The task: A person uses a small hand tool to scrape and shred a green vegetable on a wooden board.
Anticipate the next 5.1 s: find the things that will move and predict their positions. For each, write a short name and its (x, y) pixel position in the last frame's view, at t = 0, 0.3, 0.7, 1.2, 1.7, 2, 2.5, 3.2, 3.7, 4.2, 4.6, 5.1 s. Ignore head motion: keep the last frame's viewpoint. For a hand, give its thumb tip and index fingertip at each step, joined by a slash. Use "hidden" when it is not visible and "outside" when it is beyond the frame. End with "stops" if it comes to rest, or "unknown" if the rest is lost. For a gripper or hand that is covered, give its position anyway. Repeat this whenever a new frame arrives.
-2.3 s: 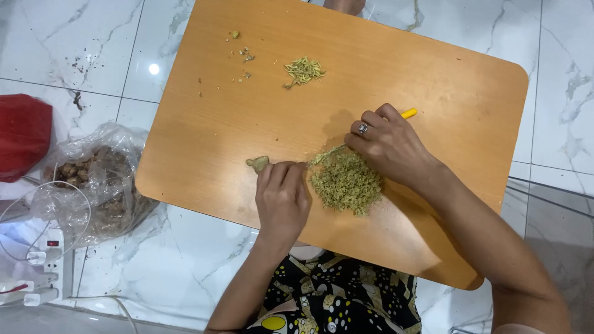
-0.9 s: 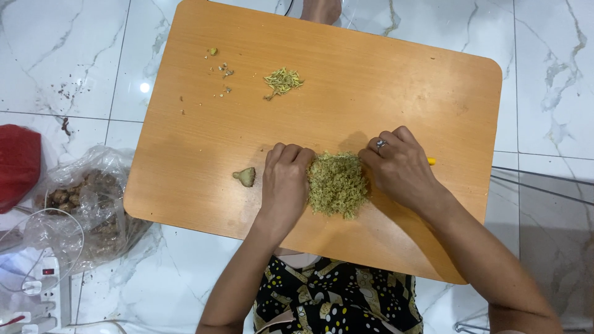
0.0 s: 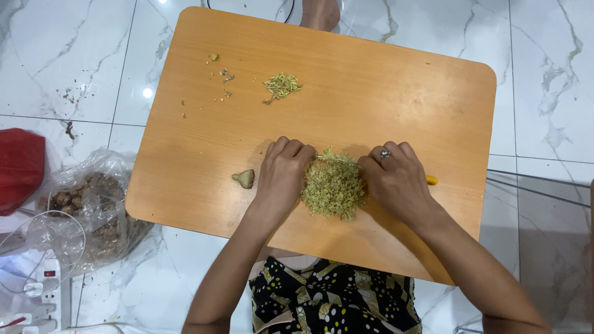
small knife with yellow handle: (368, 166) (363, 164) (371, 175) (368, 178) (371, 179) (368, 189) (368, 184) (365, 187) (364, 202) (367, 195) (358, 207) (357, 205)
left hand: (301, 157)/(313, 157) (304, 153)/(311, 158) (311, 148)/(319, 153) (322, 153)/(320, 157) (308, 155)/(316, 161) (312, 167)/(315, 172) (306, 165)/(312, 169) (302, 164)/(308, 172) (306, 178)/(312, 185) (299, 173)/(308, 179) (299, 185)/(304, 191) (298, 181)/(304, 189)
right hand: (365, 157)/(365, 168) (365, 159)/(361, 165) (366, 167)/(370, 173) (361, 171)/(359, 177) (374, 171)/(370, 180) (371, 180)/(361, 188) (367, 178)/(367, 185) (363, 178)/(364, 184) (359, 194)/(360, 201) (363, 189)/(366, 194) (351, 198)/(355, 207) (352, 199)/(358, 202)

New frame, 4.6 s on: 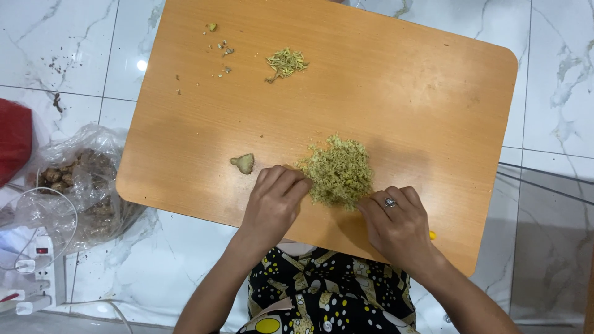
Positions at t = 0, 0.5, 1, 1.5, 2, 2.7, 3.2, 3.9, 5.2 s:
small knife with yellow handle: (366, 206) (364, 202) (367, 212) (367, 203) (365, 206) (368, 207) (367, 214) (370, 199) (383, 209)
left hand: (303, 180)/(309, 185) (302, 174)/(309, 183) (305, 184)/(313, 189) (304, 175)/(311, 184) (304, 182)/(309, 189) (309, 184)/(311, 187) (301, 186)/(306, 193) (312, 178)/(313, 185) (318, 199)/(328, 202)
right hand: (359, 196)/(362, 205) (359, 195)/(365, 199) (361, 202)/(361, 209) (359, 198)/(363, 201) (356, 200)/(360, 205) (367, 197)/(362, 205) (367, 206)/(366, 213) (365, 190)/(363, 200) (380, 198)/(381, 210)

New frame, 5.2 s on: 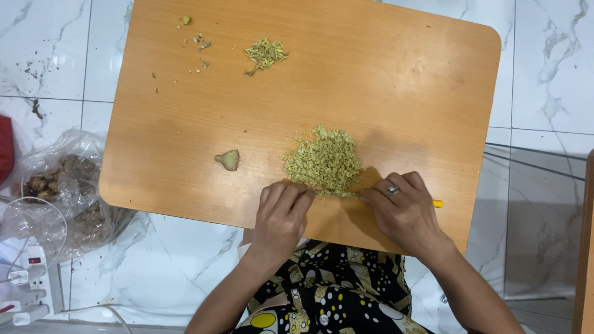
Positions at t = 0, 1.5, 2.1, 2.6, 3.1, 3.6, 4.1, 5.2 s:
small knife with yellow handle: (369, 197) (342, 160) (342, 153) (359, 163) (359, 161) (363, 185) (366, 185) (356, 195)
left hand: (304, 191)/(314, 193) (276, 170)/(288, 170) (273, 167)/(286, 164) (284, 170)/(300, 167) (289, 165)/(300, 166) (299, 177)/(308, 181) (296, 176)/(306, 179) (290, 181)/(299, 184)
right hand: (365, 186)/(368, 198) (336, 150)/(343, 164) (342, 145)/(338, 155) (364, 155)/(356, 166) (363, 152)/(354, 163) (371, 176)/(357, 185) (373, 178)/(358, 186) (363, 189)/(352, 197)

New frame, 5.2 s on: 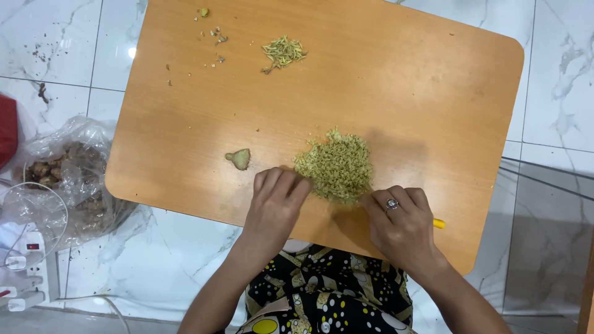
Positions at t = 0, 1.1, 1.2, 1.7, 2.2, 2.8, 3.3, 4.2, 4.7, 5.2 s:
small knife with yellow handle: (370, 201) (355, 202) (355, 200) (370, 198) (381, 191) (376, 197) (367, 196) (359, 200) (352, 205) (340, 209)
left hand: (303, 183)/(312, 186) (295, 178)/(302, 184) (296, 178)/(303, 182) (306, 176)/(313, 181) (313, 173)/(322, 178) (320, 156)/(327, 162) (318, 154)/(319, 162) (320, 155)/(312, 161) (300, 170)/(309, 166) (294, 171)/(297, 168)
right hand: (377, 195)/(365, 203) (359, 194)/(350, 200) (360, 193)/(349, 200) (372, 188)/(364, 198) (390, 183)/(378, 192) (381, 193)/(374, 197) (365, 192)/(362, 192) (363, 199)/(353, 195) (356, 210)/(350, 204) (342, 211)/(338, 209)

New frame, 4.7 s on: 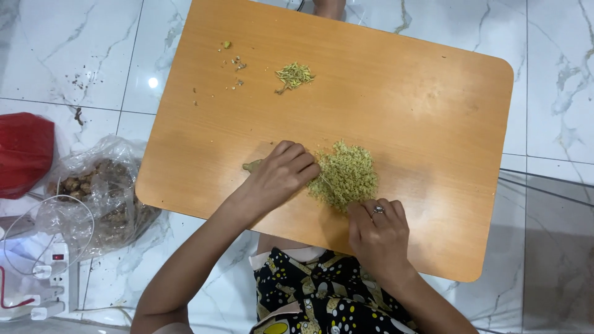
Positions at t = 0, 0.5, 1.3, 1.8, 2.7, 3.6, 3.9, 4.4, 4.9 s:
small knife with yellow handle: (354, 207) (342, 209) (336, 210) (339, 208) (332, 206) (350, 204) (349, 204) (353, 203) (359, 200)
left hand: (305, 175)/(314, 171) (300, 174)/(302, 171) (307, 175)/(308, 172) (310, 171)/(307, 167) (301, 174)/(301, 170) (311, 162)/(318, 161) (315, 159)/(310, 167) (314, 158)/(316, 165) (325, 157)/(324, 161)
right hand: (357, 211)/(351, 205) (344, 212)/(341, 210) (338, 213)/(336, 210) (341, 213)/(338, 208) (331, 212)/(330, 209) (355, 210)/(349, 206) (349, 203)/(348, 205) (354, 205)/(353, 206) (360, 204)/(358, 205)

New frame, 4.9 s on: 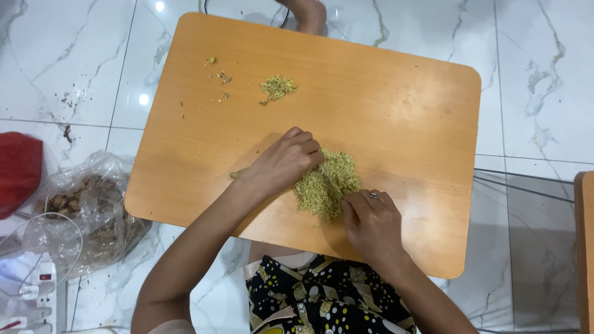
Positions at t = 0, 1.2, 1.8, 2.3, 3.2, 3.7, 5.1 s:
small knife with yellow handle: (347, 199) (356, 186) (355, 189) (353, 151) (355, 149) (353, 157) (355, 152)
left hand: (313, 159)/(312, 162) (315, 150)/(320, 154) (310, 154)/(311, 160) (291, 157)/(296, 157) (289, 168)/(301, 165) (288, 171)/(301, 172) (286, 168)/(302, 163)
right hand: (348, 202)/(346, 203) (354, 193)/(355, 193) (357, 190)/(355, 194) (349, 143)/(348, 152) (352, 146)/(354, 151) (347, 153)/(347, 157) (356, 149)/(349, 152)

